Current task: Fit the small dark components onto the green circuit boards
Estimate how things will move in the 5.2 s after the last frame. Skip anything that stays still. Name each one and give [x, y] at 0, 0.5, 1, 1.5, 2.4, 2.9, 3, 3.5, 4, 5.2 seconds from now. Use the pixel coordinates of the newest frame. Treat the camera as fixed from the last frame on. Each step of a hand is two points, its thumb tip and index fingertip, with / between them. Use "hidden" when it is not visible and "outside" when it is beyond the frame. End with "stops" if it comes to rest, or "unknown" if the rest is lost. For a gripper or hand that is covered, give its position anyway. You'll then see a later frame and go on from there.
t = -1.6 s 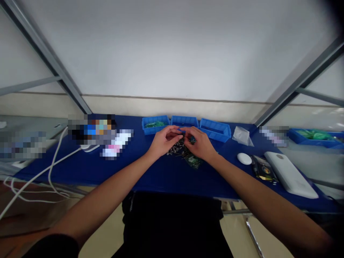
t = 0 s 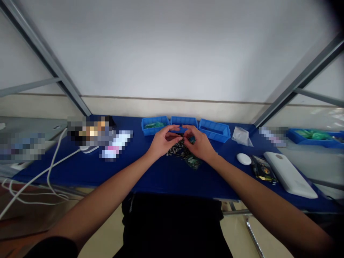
small dark component: [183, 136] [181, 136] [179, 135] [181, 137] [197, 129] hidden hidden hidden hidden hidden
left hand: [181, 139]/[180, 129] [180, 137]/[184, 134] [174, 136]/[176, 134] [180, 138]/[178, 135] [177, 142]/[180, 137] [175, 139]/[180, 138] [174, 138]/[180, 137] [168, 136]/[178, 133] [171, 136]/[177, 134] [174, 140]/[179, 137]
right hand: [186, 138]/[181, 130] [183, 138]/[183, 137] [184, 137]/[181, 135] [184, 139]/[183, 138] [198, 128]/[199, 126] [184, 140]/[180, 136] [185, 139]/[181, 135] [177, 149]/[169, 144] [178, 147]/[172, 147] [180, 143]/[176, 143]

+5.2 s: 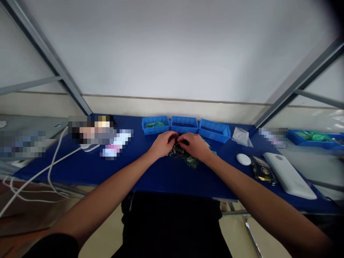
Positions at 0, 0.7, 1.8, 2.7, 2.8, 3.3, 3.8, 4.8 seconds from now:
left hand: [174, 140]/[180, 137] [178, 139]/[183, 136] [181, 138]/[182, 133] [181, 138]/[184, 137] [181, 138]/[183, 137] [179, 140]/[182, 138] [178, 137]/[183, 137] [179, 136]/[177, 133]
right hand: [180, 143]/[177, 142] [183, 138]/[180, 135] [187, 137]/[180, 135] [184, 137]/[180, 136] [184, 137]/[180, 136] [182, 138]/[182, 136] [185, 137]/[180, 135] [183, 138]/[186, 136]

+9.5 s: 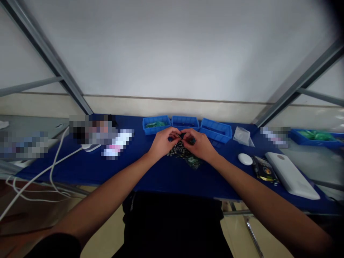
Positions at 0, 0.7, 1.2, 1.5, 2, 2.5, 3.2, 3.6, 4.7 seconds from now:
green circuit board in clear bag: hidden hidden hidden hidden hidden hidden [213, 156] [213, 158] [184, 134]
small dark component: [182, 135] [182, 134] [179, 134] [180, 135] [181, 135] [186, 132] [210, 120] hidden hidden
left hand: [180, 139]/[180, 134] [179, 138]/[183, 132] [178, 134]/[181, 130] [179, 135]/[181, 133] [180, 138]/[181, 137] [177, 132]/[177, 130] [181, 141]/[181, 134] [186, 149]/[185, 134] [183, 138]/[182, 140]
right hand: [184, 142]/[181, 133] [185, 137]/[183, 136] [183, 141]/[177, 134] [184, 139]/[180, 136] [186, 138]/[183, 137] [188, 137]/[184, 131] [209, 124]/[209, 122] [210, 158]/[200, 141] [185, 138]/[186, 136]

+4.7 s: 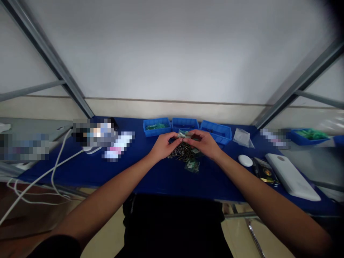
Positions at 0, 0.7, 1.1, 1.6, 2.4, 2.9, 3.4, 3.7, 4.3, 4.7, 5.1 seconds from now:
green circuit board in clear bag: [184, 136] [183, 136] [182, 135] [181, 133] [187, 133] [179, 135] [186, 132] [185, 132] [162, 126] hidden hidden
left hand: [183, 140]/[182, 141] [183, 140]/[181, 142] [182, 138]/[180, 140] [185, 142]/[186, 135] [182, 140]/[181, 134] [179, 138]/[183, 133] [181, 138]/[179, 132] [185, 143]/[186, 134] [161, 127]/[165, 125] [164, 132]/[167, 128] [167, 132]/[171, 129]
right hand: [185, 140]/[186, 138] [184, 141]/[186, 140] [184, 139]/[186, 140] [183, 142]/[184, 138] [188, 135]/[190, 133] [186, 137]/[184, 135] [188, 135]/[192, 133] [183, 142]/[184, 138] [184, 141]/[183, 139] [179, 152]/[172, 149] [173, 158]/[166, 157]

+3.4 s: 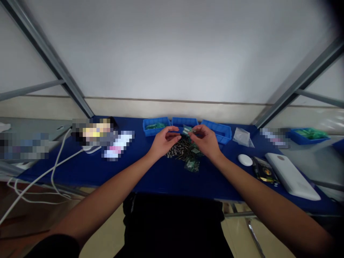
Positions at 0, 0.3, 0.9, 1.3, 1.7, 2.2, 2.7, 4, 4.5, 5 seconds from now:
green circuit board in clear bag: [187, 131] [186, 131] [162, 126] hidden hidden hidden hidden hidden hidden hidden
left hand: [181, 138]/[179, 131] [185, 143]/[186, 133] [161, 127]/[165, 125] [164, 131]/[167, 127] [167, 132]/[171, 128] [172, 135]/[177, 133] [181, 139]/[184, 138] [179, 140]/[185, 137] [180, 140]/[182, 132] [182, 140]/[184, 137]
right hand: [188, 134]/[192, 133] [183, 141]/[184, 137] [184, 140]/[183, 138] [179, 151]/[172, 148] [173, 158]/[166, 156] [182, 141]/[176, 137] [187, 135]/[183, 132] [184, 141]/[184, 138] stops

